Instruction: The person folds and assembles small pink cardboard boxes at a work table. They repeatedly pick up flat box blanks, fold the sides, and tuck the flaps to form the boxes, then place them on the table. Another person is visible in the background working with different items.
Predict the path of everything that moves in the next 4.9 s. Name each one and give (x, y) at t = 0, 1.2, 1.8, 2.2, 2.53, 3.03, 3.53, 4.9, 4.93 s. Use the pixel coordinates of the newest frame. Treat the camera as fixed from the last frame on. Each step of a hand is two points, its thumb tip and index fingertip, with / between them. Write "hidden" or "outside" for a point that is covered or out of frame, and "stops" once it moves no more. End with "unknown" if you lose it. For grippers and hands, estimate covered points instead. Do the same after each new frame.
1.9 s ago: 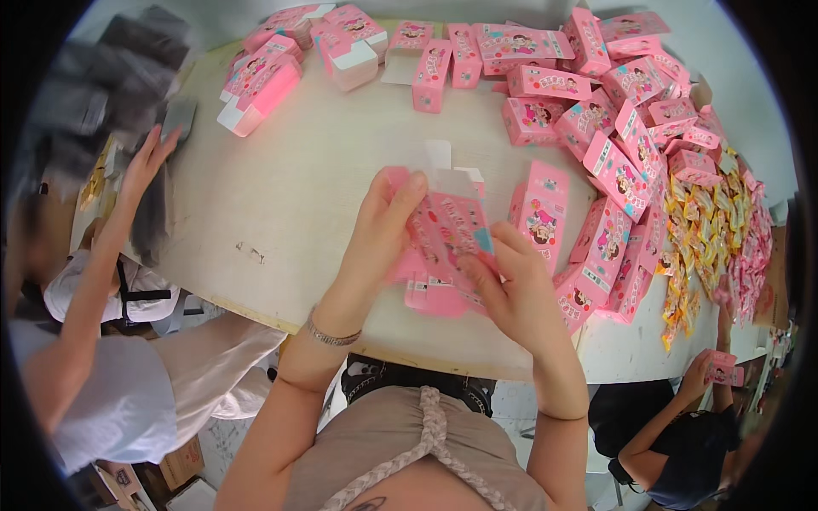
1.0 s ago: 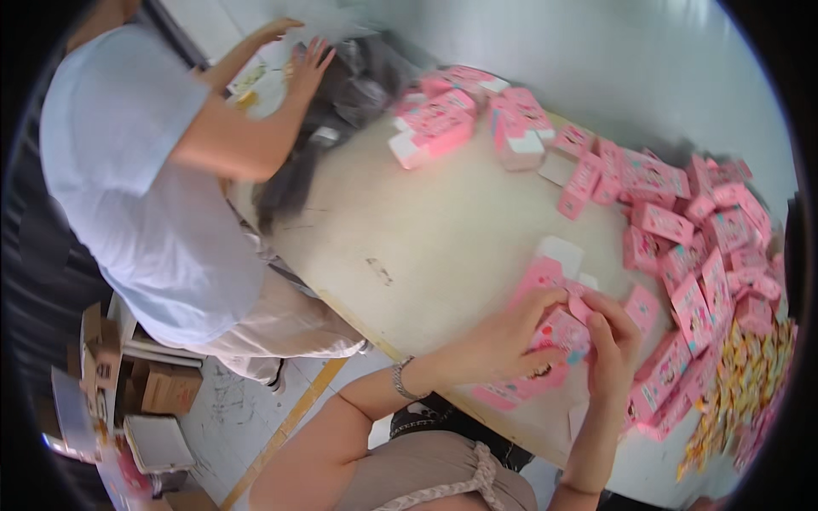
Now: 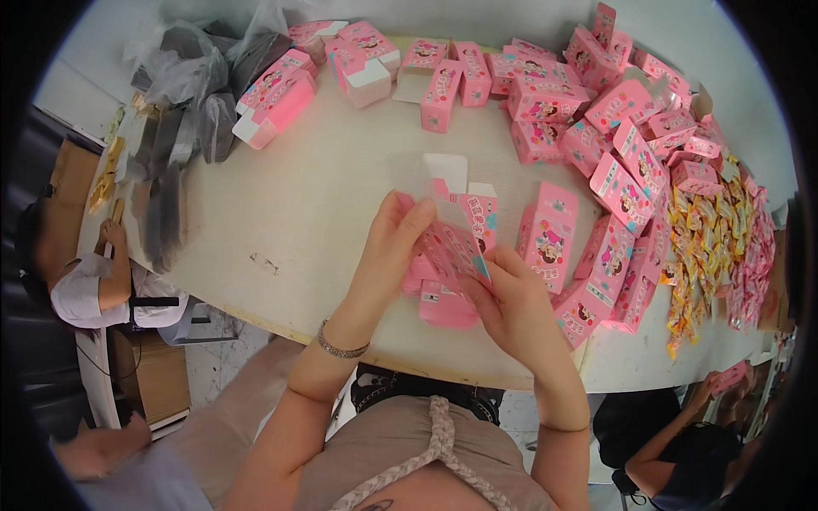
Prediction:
pink cardboard box: (450, 249) (455, 298) (509, 40) (509, 40) (509, 40) (509, 40) hidden hidden hidden
pink cardboard box: (460, 224) (460, 224) (464, 237) (488, 271) (473, 319) (476, 307) (534, 154) hidden hidden
pink cardboard box: hidden hidden hidden (454, 221) (454, 221) (454, 221) (454, 221) (485, 227) (490, 231)
left hand: (419, 213)/(421, 189) (452, 315)/(440, 247) (412, 219)/(404, 191) (452, 249)/(454, 180) (483, 303)/(471, 243) (479, 319)/(466, 235) (450, 216)/(426, 170) (443, 178)/(443, 142) (448, 188)/(451, 149)
right hand: (465, 290)/(468, 247) (464, 316)/(459, 269) (477, 253)/(500, 205) (483, 254)/(526, 188) (511, 248)/(519, 230) (493, 268)/(491, 244) (546, 179)/(554, 151) (472, 277)/(493, 207) (470, 282)/(497, 205)

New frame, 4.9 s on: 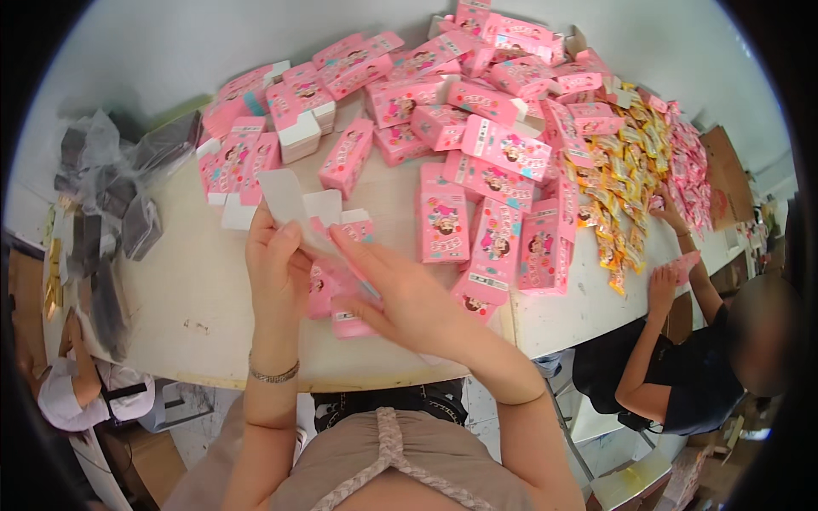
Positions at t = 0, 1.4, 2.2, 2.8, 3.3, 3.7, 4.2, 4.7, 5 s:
pink cardboard box: (330, 255) (579, 46) hidden hidden hidden hidden hidden hidden hidden
pink cardboard box: (343, 294) (343, 294) (324, 256) (347, 290) (351, 316) (462, 94) hidden hidden hidden
pink cardboard box: hidden hidden hidden (286, 236) (286, 236) (286, 236) (321, 244) (305, 269) (339, 295)
left hand: (291, 229)/(293, 190) (297, 254)/(274, 223) (288, 222)/(276, 206) (372, 295)/(336, 225) (370, 320)/(331, 254) (311, 279)/(285, 244) (285, 240)/(266, 224) (279, 238)/(277, 211) (348, 279)/(319, 210)
right hand: (341, 303)/(340, 228) (490, 190)/(490, 168) (373, 251)/(379, 241) (373, 257)/(391, 213) (372, 261)/(360, 250) (487, 185)/(473, 175) (373, 262)/(389, 249) (374, 308)/(365, 265) (364, 282)/(396, 206)

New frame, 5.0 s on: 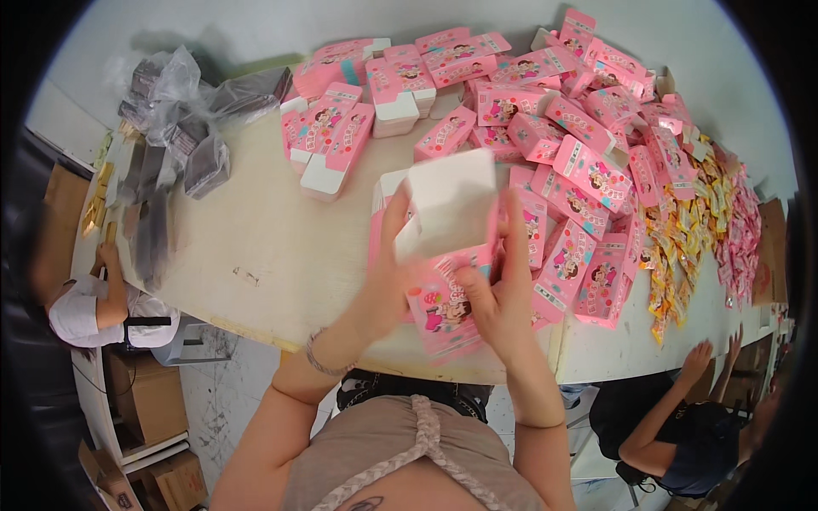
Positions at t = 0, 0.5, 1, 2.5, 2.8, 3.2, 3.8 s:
pink cardboard box: (450, 275) (428, 305) (441, 284) hidden hidden hidden hidden
pink cardboard box: (386, 217) (386, 217) (386, 217) (426, 307) (421, 295) (654, 90) hidden
pink cardboard box: hidden hidden hidden (414, 221) (414, 221) (414, 221) (430, 248)
left hand: (437, 261)/(419, 188) (451, 313)/(423, 246) (415, 286)/(396, 232) (438, 311)/(416, 241) (431, 314)/(407, 239) (368, 230)/(358, 197) (410, 235)/(412, 204)
right hand: (450, 268)/(497, 203) (465, 255)/(465, 256) (513, 262)/(507, 237) (465, 249)/(451, 247) (450, 294)/(436, 262) (492, 223)/(513, 199) (433, 281)/(447, 226)

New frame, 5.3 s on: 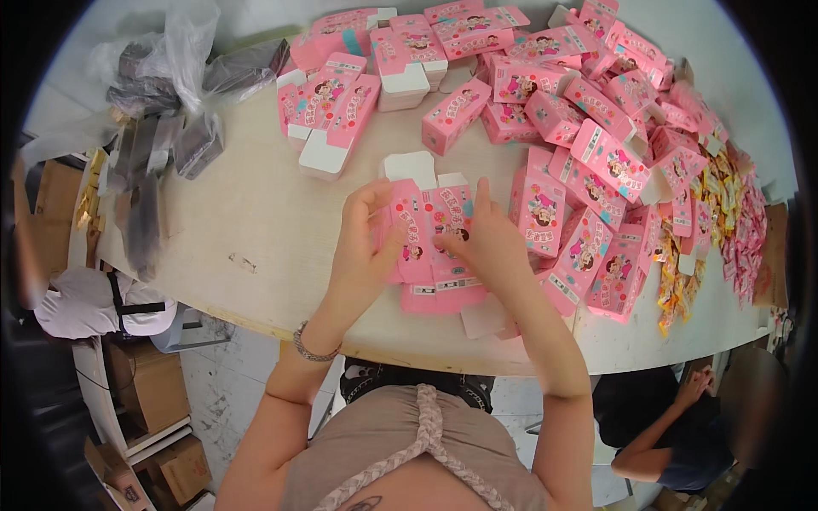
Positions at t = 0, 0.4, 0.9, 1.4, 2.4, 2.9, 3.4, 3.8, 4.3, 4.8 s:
pink cardboard box: (431, 233) (434, 245) (449, 302) (446, 302) hidden hidden hidden hidden hidden hidden
pink cardboard box: hidden (436, 216) (436, 216) (436, 216) (429, 235) (442, 236) (421, 242) (454, 261) (435, 287) (477, 252)
left hand: (392, 222)/(379, 185) (399, 207)/(405, 186) (461, 299)/(442, 230) (455, 314)/(417, 225) (391, 189)/(388, 171) (421, 191)/(405, 132) (419, 199)/(420, 147) (468, 278)/(429, 190) (454, 291)/(421, 220) (419, 269)/(403, 206)
right hand: (454, 233)/(485, 189) (443, 283)/(448, 226) (481, 252)/(494, 223) (472, 269)/(465, 234) (448, 259)/(438, 216) (431, 271)/(454, 196) (399, 302)/(439, 190) (469, 249)/(491, 191) (473, 232)/(462, 214) (521, 234)/(517, 211)

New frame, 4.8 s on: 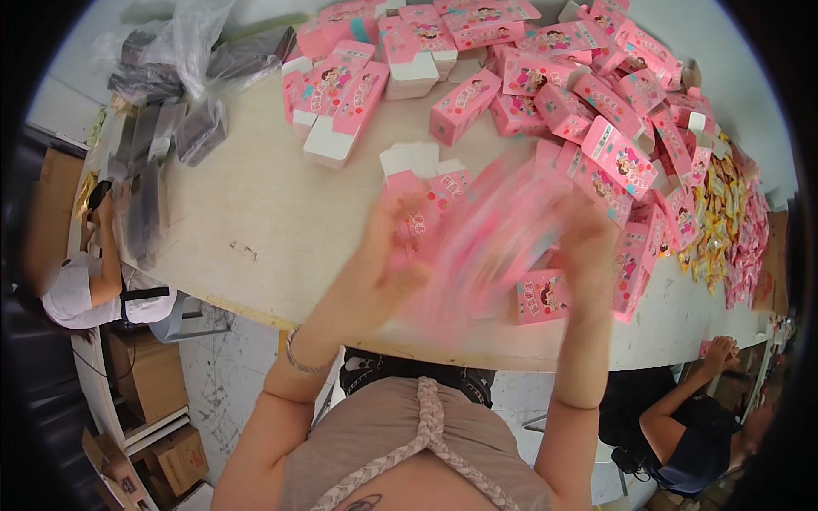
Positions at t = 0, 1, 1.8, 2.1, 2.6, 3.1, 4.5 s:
pink cardboard box: (422, 204) (448, 228) (449, 281) (445, 281) (660, 47) hidden hidden
pink cardboard box: hidden hidden (430, 187) (430, 187) (430, 187) (435, 233) (597, 81)
left hand: (428, 257)/(413, 194) (412, 190)/(395, 139) (464, 298)/(428, 202) (459, 296)/(434, 224) (378, 201)/(348, 161) (397, 196)/(397, 164) (375, 216)/(346, 163)
right hand: (531, 226)/(527, 203) (444, 274)/(467, 192) (493, 237)/(483, 217) (470, 284)/(463, 246) (513, 194)/(539, 163) (445, 279)/(454, 213) (558, 183)/(568, 161)

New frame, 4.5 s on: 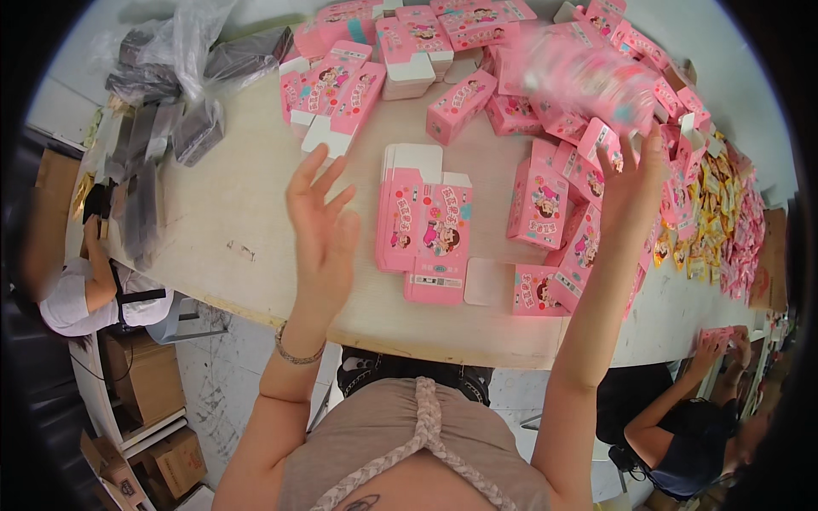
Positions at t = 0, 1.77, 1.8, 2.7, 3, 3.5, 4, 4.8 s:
pink cardboard box: (582, 77) (617, 34) stops
pink cardboard box: (426, 226) (420, 283) (419, 300) hidden hidden hidden hidden hidden
pink cardboard box: hidden (419, 198) (419, 198) (438, 243) (443, 271) (440, 292) (426, 294) hidden
pink cardboard box: hidden hidden hidden hidden (412, 197) (412, 197) (412, 197) (438, 239)
left hand: (365, 217)/(335, 166) (435, 299)/(414, 220) (422, 282)/(399, 210) (407, 214)/(411, 176) (460, 279)/(438, 202) (452, 297)/(427, 210) (427, 281)/(409, 209) (396, 200)/(388, 166)
right hand: (545, 179)/(555, 157) (460, 284)/(453, 252) (490, 258)/(481, 230) (436, 256)/(464, 179) (465, 239)/(494, 198) (495, 218)/(488, 203) (482, 260)/(481, 208) (451, 274)/(457, 221)

